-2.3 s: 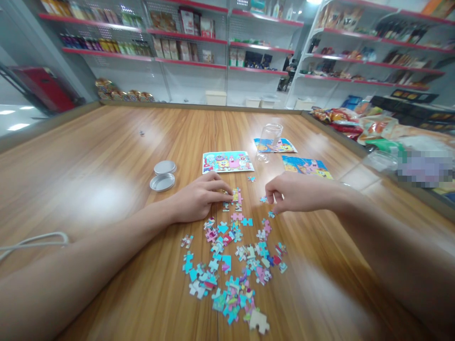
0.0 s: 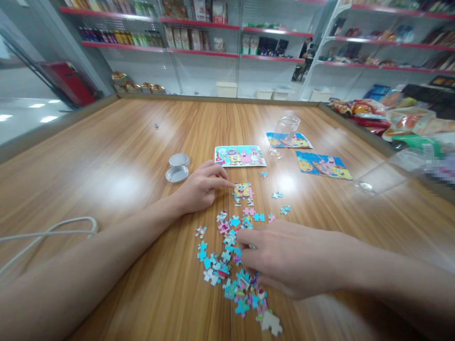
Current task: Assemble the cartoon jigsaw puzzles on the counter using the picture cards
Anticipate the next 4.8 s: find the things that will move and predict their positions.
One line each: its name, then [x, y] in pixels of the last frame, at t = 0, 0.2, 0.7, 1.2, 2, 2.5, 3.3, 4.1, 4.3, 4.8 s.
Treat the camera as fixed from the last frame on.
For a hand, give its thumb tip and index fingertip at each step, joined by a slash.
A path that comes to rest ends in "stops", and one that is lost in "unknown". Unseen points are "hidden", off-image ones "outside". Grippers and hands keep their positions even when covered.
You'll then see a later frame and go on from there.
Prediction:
turquoise patterned puzzle piece: hidden hidden [243, 195] [240, 182] [237, 183] [237, 185] [245, 180] [245, 184] stops
left hand: [215, 184]/[236, 189] [211, 182]/[231, 185] [222, 192]/[243, 198] [220, 193]/[244, 199] [221, 192]/[243, 198] [223, 193]/[243, 198] [228, 196]/[246, 198] stops
right hand: [259, 278]/[256, 272] [261, 276]/[256, 273] [251, 197]/[250, 198] [245, 177]/[247, 180] [240, 181]/[235, 183] [240, 184]/[240, 185] [249, 175]/[242, 178] [245, 180]/[246, 181] stops

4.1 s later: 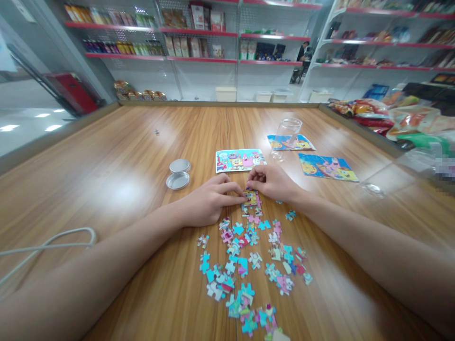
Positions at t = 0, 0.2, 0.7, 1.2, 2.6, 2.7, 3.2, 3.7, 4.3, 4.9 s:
left hand: [229, 202]/[252, 202] [228, 202]/[252, 202] [229, 203]/[252, 203] [231, 202]/[252, 203] [230, 202]/[248, 202] [229, 202]/[248, 203] [229, 201]/[241, 204] [226, 195]/[239, 195] [236, 208]/[250, 210] [235, 209]/[247, 208]
right hand: [247, 185]/[249, 186] [248, 184]/[249, 185] [249, 186]/[249, 188] [248, 185]/[247, 174] [254, 234]/[250, 228] [254, 235]/[253, 229] [253, 234]/[248, 226] [254, 229]/[251, 227] [256, 232]/[255, 232] [250, 230]/[242, 224]

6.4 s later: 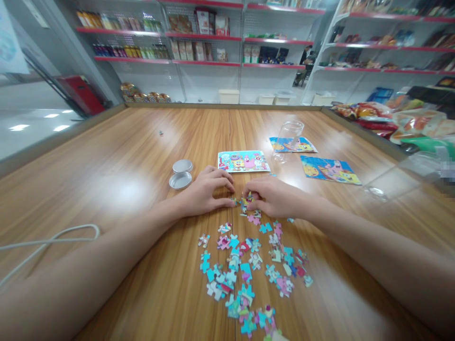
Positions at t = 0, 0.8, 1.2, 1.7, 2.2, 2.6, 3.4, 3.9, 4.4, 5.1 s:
left hand: [235, 204]/[233, 195] [238, 198]/[235, 195] [237, 198]/[232, 199] [238, 199]/[239, 200] [239, 199]/[240, 199] [236, 200]/[243, 194] [238, 214]/[254, 208] [238, 215]/[255, 210] [237, 206]/[251, 201] [238, 210]/[252, 202]
right hand: [248, 207]/[247, 202] [247, 205]/[245, 209] [247, 206]/[245, 208] [248, 206]/[245, 209] [247, 206]/[246, 210] [249, 185]/[250, 191] [297, 186]/[290, 188] [278, 204]/[280, 202] [277, 203]/[276, 202] [279, 204]/[277, 208]

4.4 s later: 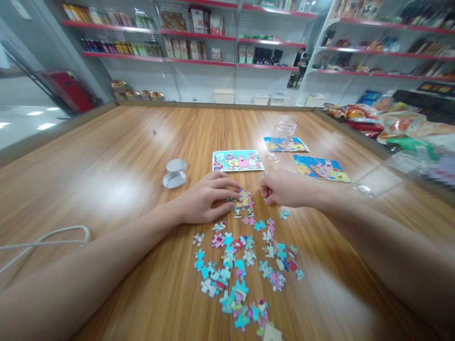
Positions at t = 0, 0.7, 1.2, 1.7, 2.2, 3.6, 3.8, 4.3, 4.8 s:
left hand: [232, 205]/[245, 199] [233, 209]/[247, 200] [238, 195]/[237, 188] [237, 192]/[232, 184] [237, 210]/[236, 212] [228, 197]/[218, 207] [229, 198]/[218, 207] [228, 197]/[215, 207] [231, 200]/[231, 203]
right hand: [271, 202]/[270, 201] [273, 202]/[271, 206] [239, 185]/[243, 181] [237, 185]/[233, 180] [239, 187]/[234, 188] [220, 240]/[214, 232] [220, 245]/[219, 240] [212, 240]/[207, 232] [217, 246]/[215, 239]

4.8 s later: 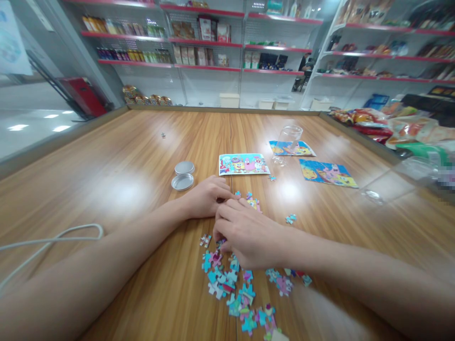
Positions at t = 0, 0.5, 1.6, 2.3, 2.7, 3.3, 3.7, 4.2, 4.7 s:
magenta and blue puzzle piece: [221, 243] hidden [243, 195] stops
left hand: [237, 203]/[236, 206] [235, 202]/[233, 208] [237, 203]/[234, 206] [238, 203]/[234, 206] [238, 203]/[231, 207] [238, 203]/[229, 207] [237, 203]/[227, 207] [238, 203]/[231, 206] [239, 205]/[232, 206]
right hand: [223, 248]/[221, 241] [227, 244]/[223, 250] [244, 191]/[240, 195] [243, 193]/[244, 193] [248, 183]/[240, 183] [243, 191]/[242, 193] [242, 191]/[245, 192] stops

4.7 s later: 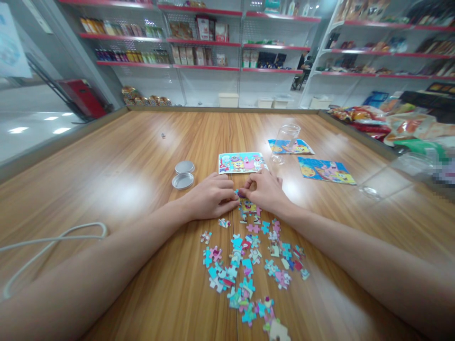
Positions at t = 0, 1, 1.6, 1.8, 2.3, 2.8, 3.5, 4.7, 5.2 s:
left hand: [239, 202]/[232, 204] [241, 208]/[243, 200] [241, 211]/[246, 203] [239, 209]/[245, 203] [245, 211]/[253, 203] [241, 214]/[249, 206] stops
right hand: [240, 190]/[246, 190] [241, 190]/[244, 186] [294, 282]/[298, 266] [281, 278]/[289, 275] [268, 243]/[276, 241] [259, 196]/[266, 198] [255, 199]/[261, 201] [296, 240]/[295, 234] [293, 240]/[301, 231]

